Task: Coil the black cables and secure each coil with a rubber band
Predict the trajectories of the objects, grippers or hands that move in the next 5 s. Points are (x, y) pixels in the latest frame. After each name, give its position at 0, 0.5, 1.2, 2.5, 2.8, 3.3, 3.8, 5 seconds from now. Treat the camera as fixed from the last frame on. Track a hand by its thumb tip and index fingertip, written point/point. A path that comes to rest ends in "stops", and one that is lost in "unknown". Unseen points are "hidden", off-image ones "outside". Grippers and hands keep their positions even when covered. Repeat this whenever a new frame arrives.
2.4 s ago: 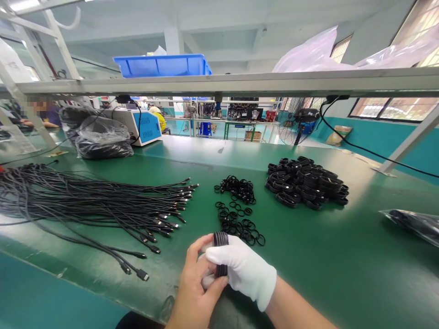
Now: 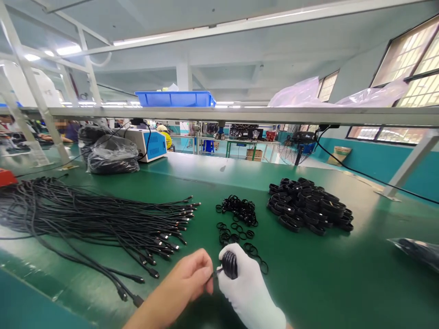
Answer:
black cable: (230, 265) (224, 273) (223, 270) (229, 285) (216, 271) (220, 273) (218, 272) (215, 269)
black rubber band: (214, 272) (215, 275) (213, 273) (228, 283) hidden hidden hidden hidden
left hand: (213, 273)/(210, 279) (204, 287)/(216, 266) (207, 264)/(211, 277) (218, 268)/(231, 252) (218, 254)/(221, 251) (221, 251)/(216, 255) (221, 271)/(213, 277) (205, 256)/(214, 254)
right hand: (223, 272)/(223, 267) (209, 303)/(200, 264) (217, 300)/(211, 275) (238, 291)/(202, 272) (210, 290)/(205, 254) (210, 285)/(209, 265) (211, 291)/(209, 271) (216, 272)/(207, 260)

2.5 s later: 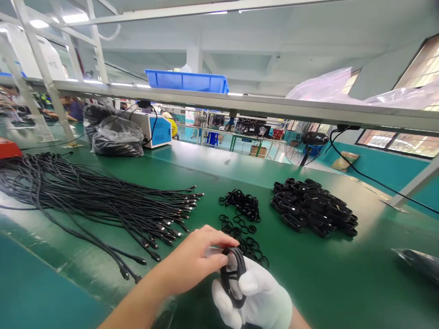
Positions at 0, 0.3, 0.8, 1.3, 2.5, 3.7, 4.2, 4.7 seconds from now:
black cable: (233, 276) (219, 261) (222, 263) (221, 262) (217, 259) (238, 231) (300, 208) (300, 211)
left hand: (223, 258)/(238, 244) (222, 245)/(225, 242) (224, 242)/(219, 246) (225, 261)/(216, 266) (208, 245)/(217, 244) (206, 230)/(206, 230) (208, 237)/(207, 236) (210, 242)/(210, 248)
right hand: (243, 283)/(206, 261) (213, 279)/(208, 243) (214, 275)/(211, 254) (214, 280)/(212, 260) (220, 262)/(211, 249) (237, 241)/(242, 218) (296, 208)/(301, 206) (305, 203)/(307, 201)

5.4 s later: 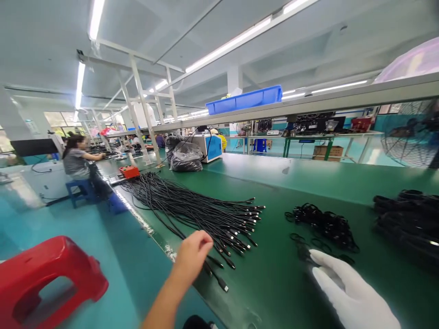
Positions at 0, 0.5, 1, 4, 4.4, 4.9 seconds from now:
black cable: (180, 234) (177, 228) (226, 256) outside (405, 292) (428, 325)
left hand: (210, 242)/(214, 247) (214, 271)/(218, 269) (313, 318)/(320, 308) (312, 261)/(315, 279) (307, 297)/(308, 312) (304, 271)/(313, 284)

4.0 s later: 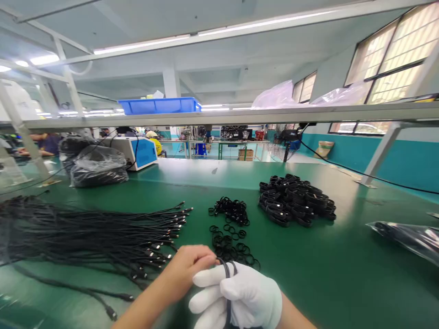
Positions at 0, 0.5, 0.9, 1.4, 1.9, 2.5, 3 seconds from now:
black cable: (228, 288) (228, 266) (227, 288) (217, 293) (217, 294) (208, 300) (211, 299)
left hand: (210, 256)/(213, 271) (206, 293)/(207, 306) (206, 267)/(213, 276) (205, 301)/(204, 309) (196, 277)/(204, 288) (205, 308)/(199, 295) (195, 264)/(205, 267)
right hand: (231, 288)/(199, 280) (224, 253)/(215, 249) (230, 291)/(202, 280) (210, 285)/(197, 279) (218, 285)/(201, 283) (200, 289)/(196, 294) (204, 288)/(190, 305)

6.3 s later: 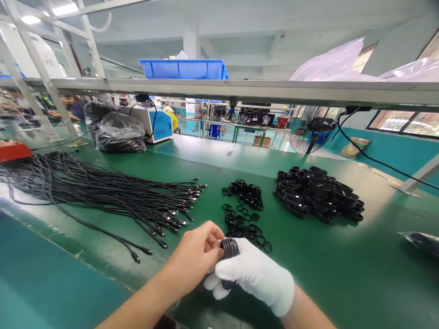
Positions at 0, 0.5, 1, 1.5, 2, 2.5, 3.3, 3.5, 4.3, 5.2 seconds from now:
black cable: (230, 261) (229, 262) (224, 264) (271, 220) (261, 223) (248, 226) (242, 235) (234, 244) (234, 238) (243, 245)
black rubber band: hidden hidden hidden (230, 227) (224, 226) (227, 232) (224, 250) (227, 246) (223, 239) (234, 243)
left hand: (222, 248)/(224, 243) (215, 249)/(224, 248) (211, 252)/(226, 253) (225, 227)/(228, 229) (219, 226)/(222, 228) (226, 226)/(222, 233) (216, 254)/(220, 250) (216, 255)/(229, 238) (216, 235)/(219, 243) (234, 242)/(230, 239)
right hand: (216, 272)/(210, 271) (217, 281)/(211, 280) (212, 292)/(212, 289) (262, 207)/(259, 206) (249, 214)/(249, 212) (235, 229)/(237, 219) (230, 251)/(224, 228) (221, 265)/(221, 224) (224, 257)/(218, 238) (242, 268)/(230, 237)

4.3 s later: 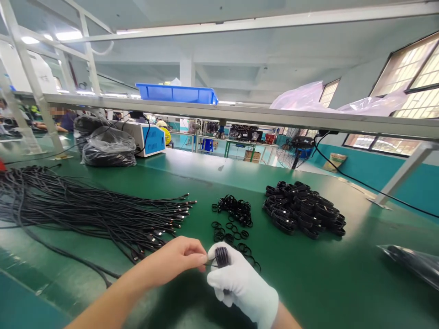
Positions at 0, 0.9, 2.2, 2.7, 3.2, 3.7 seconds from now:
black cable: (222, 261) (230, 269) hidden hidden (215, 252) (209, 268)
black rubber band: (211, 262) (222, 267) hidden hidden hidden hidden
left hand: (204, 258)/(207, 267) (221, 266)/(218, 262) unknown
right hand: (212, 284)/(207, 261) (228, 295)/(217, 261) unknown

